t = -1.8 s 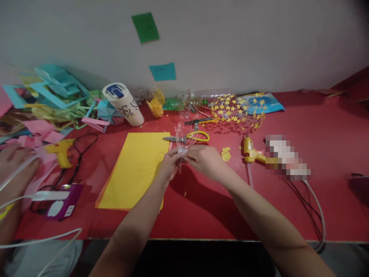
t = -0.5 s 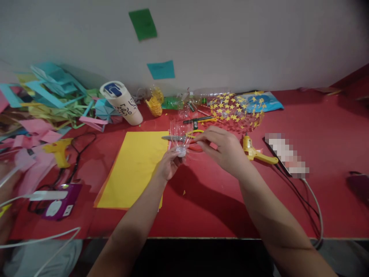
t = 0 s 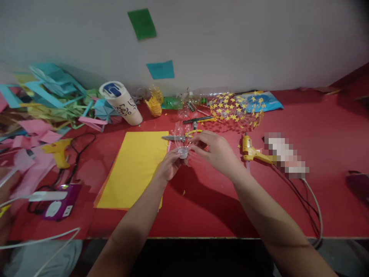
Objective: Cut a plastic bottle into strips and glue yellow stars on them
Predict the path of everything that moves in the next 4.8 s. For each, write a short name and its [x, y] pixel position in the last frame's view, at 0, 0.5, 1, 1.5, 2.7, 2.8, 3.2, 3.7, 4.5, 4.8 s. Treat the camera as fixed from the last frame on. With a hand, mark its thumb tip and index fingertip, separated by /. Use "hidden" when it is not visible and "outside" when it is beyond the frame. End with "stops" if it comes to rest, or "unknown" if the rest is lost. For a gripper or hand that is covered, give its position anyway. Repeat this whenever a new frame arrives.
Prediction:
left hand: [183, 154]/[187, 150] [183, 155]/[185, 149] [184, 154]/[182, 149] [183, 154]/[182, 150] [184, 152]/[186, 151] [184, 152]/[186, 151] [185, 152]/[186, 150] [185, 155]/[184, 151] [184, 154]/[182, 150] [185, 153]/[179, 146]
right hand: [193, 145]/[190, 145] [190, 150]/[189, 153] [188, 153]/[187, 158] [187, 154]/[186, 160] [193, 146]/[190, 150] [191, 146]/[190, 149] [191, 151]/[190, 154] [188, 152]/[188, 157] [187, 152]/[186, 158] [186, 153]/[185, 158]

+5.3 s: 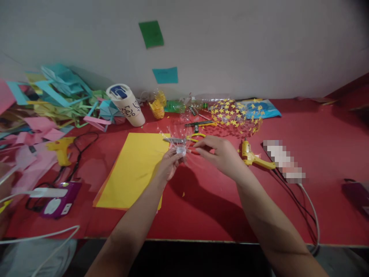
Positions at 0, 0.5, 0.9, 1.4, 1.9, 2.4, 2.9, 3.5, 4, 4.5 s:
right hand: [196, 149]/[193, 152] [191, 152]/[188, 150] [191, 154]/[189, 157] [189, 159]/[187, 164] [191, 153]/[190, 157] [199, 148]/[197, 153] [193, 150]/[191, 149] [189, 157]/[189, 162] [190, 155]/[188, 160] [191, 156]/[190, 159]

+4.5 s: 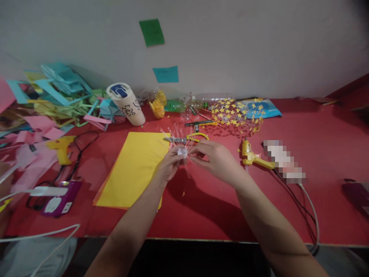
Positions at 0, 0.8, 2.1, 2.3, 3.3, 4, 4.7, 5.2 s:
right hand: [192, 156]/[190, 159] [191, 151]/[189, 148] [191, 156]/[190, 161] [190, 158]/[189, 161] [192, 152]/[190, 151] [188, 159]/[187, 164] [190, 157]/[190, 160] [193, 150]/[192, 152]

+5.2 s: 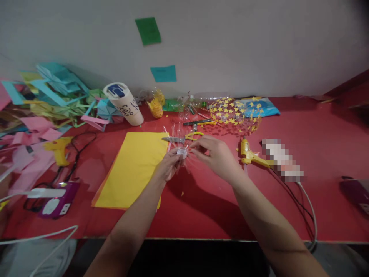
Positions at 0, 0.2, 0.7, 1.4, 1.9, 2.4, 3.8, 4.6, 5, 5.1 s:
clear plastic bottle top cut into strips: [182, 152] [183, 153] [181, 152] [180, 152] [181, 152] [181, 151] [185, 154] [182, 161] stops
left hand: [185, 155]/[185, 151] [186, 157]/[186, 151] [185, 155]/[184, 153] [183, 156]/[183, 151] [184, 156]/[183, 149] [184, 158]/[184, 144] [187, 155]/[185, 149] [186, 164]/[182, 154] stops
right hand: [191, 149]/[190, 152] [191, 151]/[188, 150] [189, 155]/[187, 159] [188, 155]/[186, 159] [190, 157]/[188, 159] [216, 142]/[214, 146] [222, 150]/[214, 149] [196, 152]/[192, 145] [193, 151]/[192, 148] [192, 152]/[190, 149]

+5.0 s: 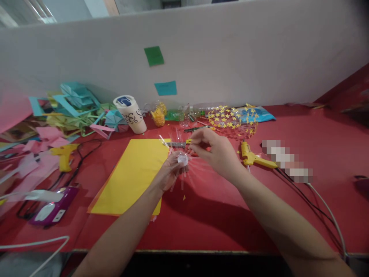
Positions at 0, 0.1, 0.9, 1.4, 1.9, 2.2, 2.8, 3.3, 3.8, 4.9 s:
left hand: [186, 163]/[182, 155] [185, 163]/[182, 155] [186, 164]/[183, 156] [184, 163]/[184, 156] [180, 160]/[181, 155] [179, 159]/[182, 156] [177, 160]/[182, 157] [177, 161]/[182, 159] [176, 162]/[178, 160] [177, 155]/[181, 161]
right hand: [193, 146]/[191, 142] [191, 146]/[189, 143] [192, 148]/[192, 154] [190, 151]/[183, 148] [202, 140]/[200, 141] [199, 141]/[196, 143] [191, 148]/[188, 142] [190, 149]/[187, 153] [190, 152]/[184, 153] [194, 146]/[190, 145]

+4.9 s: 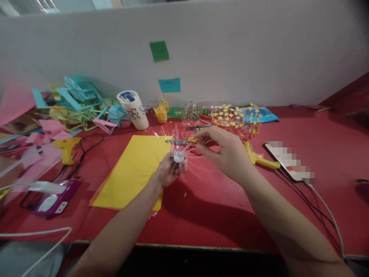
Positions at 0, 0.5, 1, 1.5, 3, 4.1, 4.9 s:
left hand: [179, 152]/[184, 158] [179, 153]/[181, 158] [184, 157]/[179, 163] [183, 159]/[178, 165] [181, 158]/[182, 163] [184, 155]/[176, 164] [183, 153]/[178, 165]
right hand: [198, 143]/[194, 142] [200, 142]/[195, 140] [192, 150]/[189, 147] [190, 151]/[187, 156] [197, 151]/[187, 148] stops

